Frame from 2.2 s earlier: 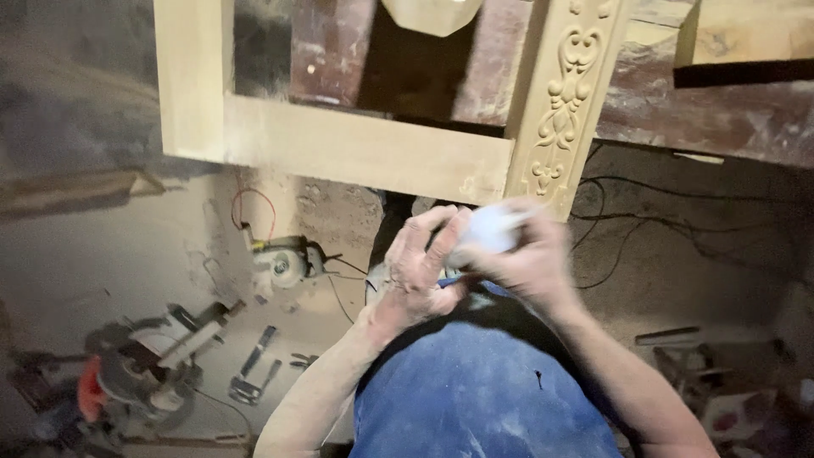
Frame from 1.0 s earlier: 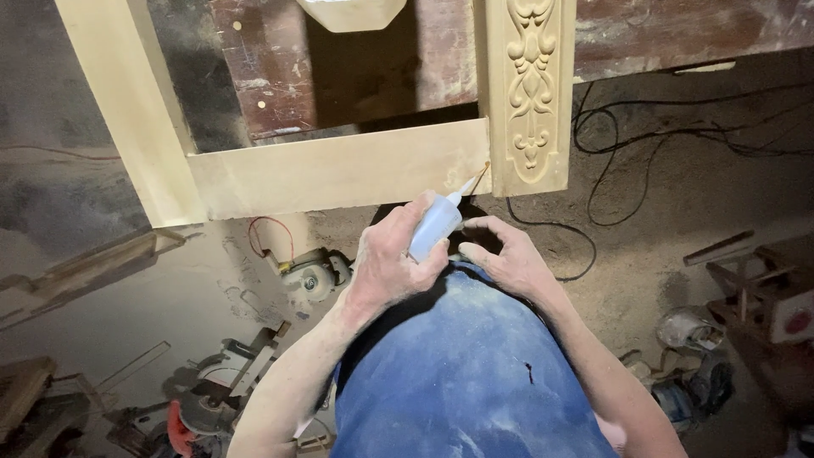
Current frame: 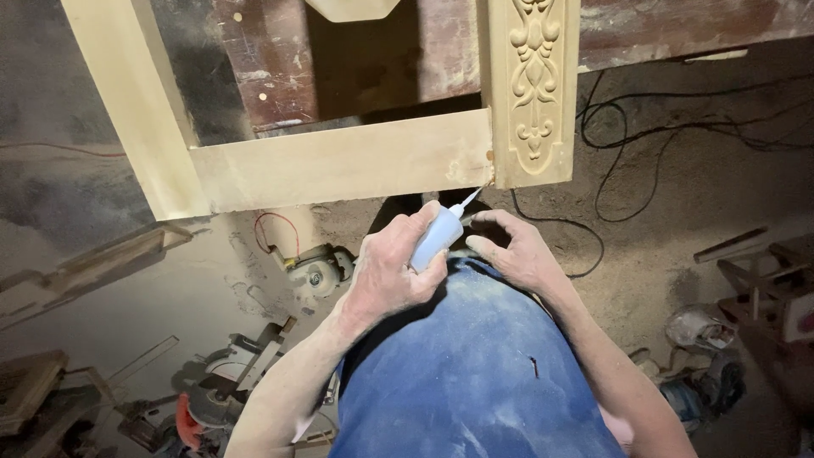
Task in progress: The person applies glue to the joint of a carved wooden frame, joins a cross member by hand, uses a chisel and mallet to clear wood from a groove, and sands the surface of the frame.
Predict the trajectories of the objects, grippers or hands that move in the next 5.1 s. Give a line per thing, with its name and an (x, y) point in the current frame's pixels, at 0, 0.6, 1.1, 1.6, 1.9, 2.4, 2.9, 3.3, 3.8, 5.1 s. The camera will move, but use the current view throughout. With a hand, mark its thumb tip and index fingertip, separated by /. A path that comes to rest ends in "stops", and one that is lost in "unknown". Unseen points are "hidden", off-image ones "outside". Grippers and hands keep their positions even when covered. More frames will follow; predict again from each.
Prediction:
small white glue bottle: (438, 237) (435, 237) (418, 215) (424, 202) (412, 215) (564, 127) outside outside outside outside
left hand: (446, 254)/(438, 206) (441, 254)/(437, 208) (428, 239)/(417, 186) (432, 222)/(425, 174) (414, 245)/(407, 192) (459, 181)/(464, 161) (405, 163)/(406, 151) (423, 197)/(418, 192) outside (444, 15)/(435, 10)
right hand: (468, 241)/(470, 218) (467, 239)/(471, 216) (466, 237)/(470, 215) (464, 233)/(469, 212) (458, 251)/(461, 208) (531, 152)/(566, 94) outside outside unknown

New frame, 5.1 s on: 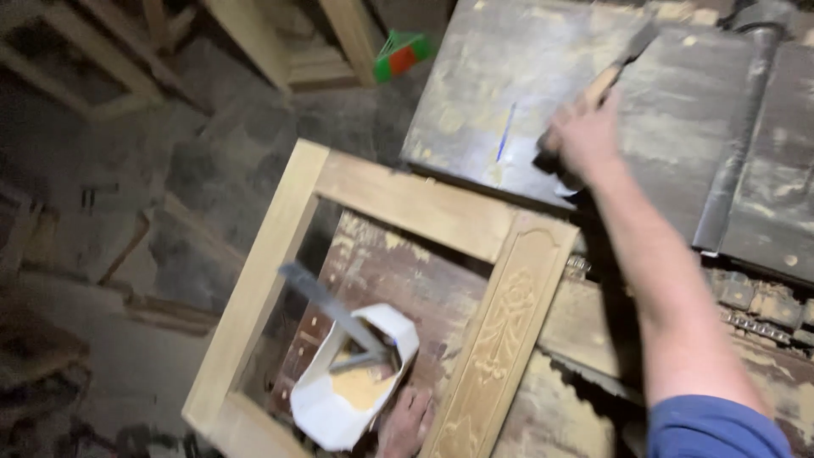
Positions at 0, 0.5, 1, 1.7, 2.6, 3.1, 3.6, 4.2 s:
wide chisel with long wooden handle: (598, 89) (625, 326) outside outside outside outside outside outside
left hand: (431, 402)/(428, 395) (462, 415)/(460, 408) (343, 442)/(344, 427) outside outside outside outside outside

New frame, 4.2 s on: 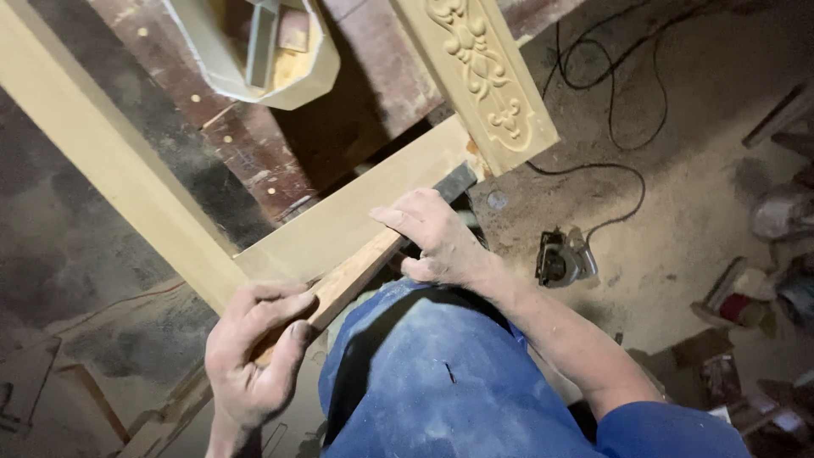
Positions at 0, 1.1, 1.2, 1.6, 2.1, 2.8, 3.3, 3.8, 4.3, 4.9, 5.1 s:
wide chisel with long wooden handle: (369, 257) (381, 239) (379, 237) (377, 244) (383, 244) (389, 230) (391, 228) (375, 234) (388, 221) (383, 220) (377, 232)
left hand: (305, 321)/(309, 299) (323, 304)/(326, 260) (327, 290)/(328, 254) (321, 299)/(324, 268) (311, 317)/(314, 284) (320, 291)/(320, 264) (325, 290)/(328, 254) (310, 296)/(310, 267) (317, 284)/(316, 258) (312, 268)/(318, 245) (314, 295)/(312, 264)
right hand: (409, 255)/(375, 212) (418, 233)/(383, 209) (414, 232)/(389, 216) (417, 236)/(385, 214) (550, 136)/(547, 161) (530, 81)/(514, 65) (530, 77)/(513, 66) (534, 85)/(526, 72) (528, 89)/(510, 78) (535, 80)/(523, 104) (535, 77)/(519, 99)

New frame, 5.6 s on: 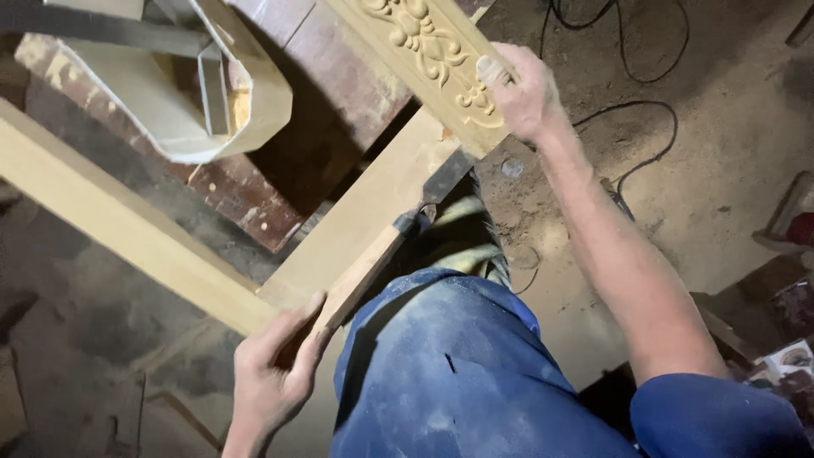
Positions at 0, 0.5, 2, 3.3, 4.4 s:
wide chisel with long wooden handle: (379, 252) (379, 261) (378, 249) (360, 255) (364, 232)
left hand: (323, 329)/(321, 301) (319, 349)/(315, 316) (325, 323)/(324, 293) (306, 333)/(303, 303) (315, 315)/(309, 280)
right hand: (486, 57)/(473, 56) (487, 61)/(470, 77) (487, 49)/(480, 46) (487, 49)/(480, 74) (484, 54)/(472, 43)

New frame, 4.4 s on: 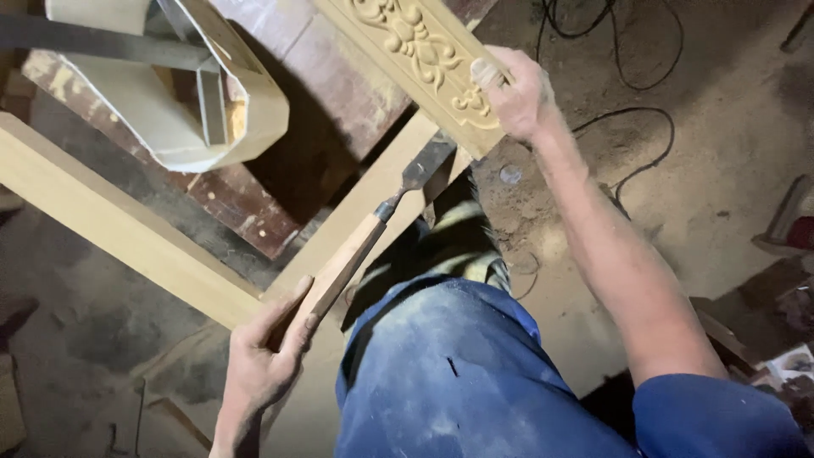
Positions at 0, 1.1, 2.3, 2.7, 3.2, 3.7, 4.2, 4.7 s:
wide chisel with long wooden handle: (362, 235) (381, 249) (417, 292) (482, 249) (516, 237) (519, 269) (494, 242) (492, 277)
left hand: (313, 317)/(308, 283) (336, 323)/(329, 287) (449, 455)/(436, 417) (562, 383)/(552, 350) (619, 385)/(597, 362) (584, 381)/(590, 393) (690, 347)/(615, 366) (507, 360)/(500, 331)
right hand: (481, 58)/(469, 48) (483, 51)/(474, 46) (365, 224)/(361, 217) (410, 205)/(406, 208) (445, 197)/(437, 205) (491, 247)/(475, 251) (422, 207)/(410, 217) (463, 227)/(464, 241)

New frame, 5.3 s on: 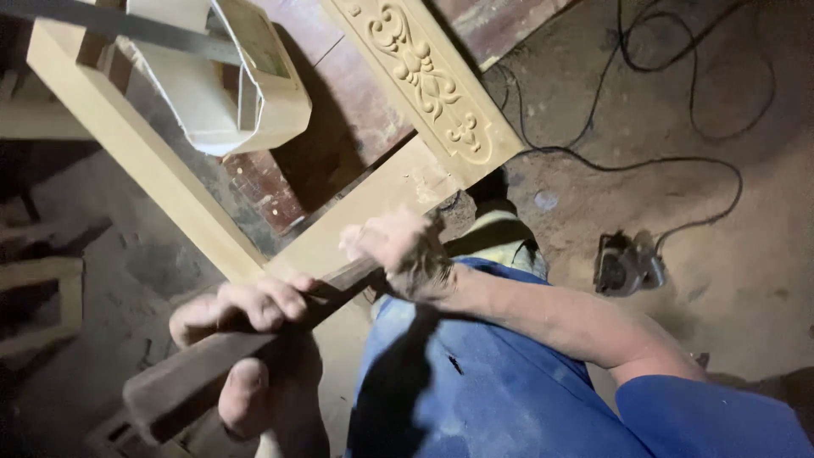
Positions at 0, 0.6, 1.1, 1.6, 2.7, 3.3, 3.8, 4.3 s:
wide chisel with long wooden handle: (324, 295) (328, 174) (323, 157) (338, 181) (363, 183) (268, 215) (284, 269) (314, 177)
left hand: (249, 369)/(226, 318) (254, 160)/(262, 128) (240, 156)/(244, 120) (224, 251)/(235, 230) (290, 206)/(308, 174) (151, 293)/(174, 256) (285, 314)/(288, 277) (303, 210)/(297, 185)
right hand: (344, 250)/(345, 248) (371, 147)/(371, 146) (352, 122)/(350, 118) (361, 136)/(364, 124) (376, 147)/(380, 141) (298, 160)/(298, 173) (250, 241)/(271, 246) (389, 211)/(396, 162)

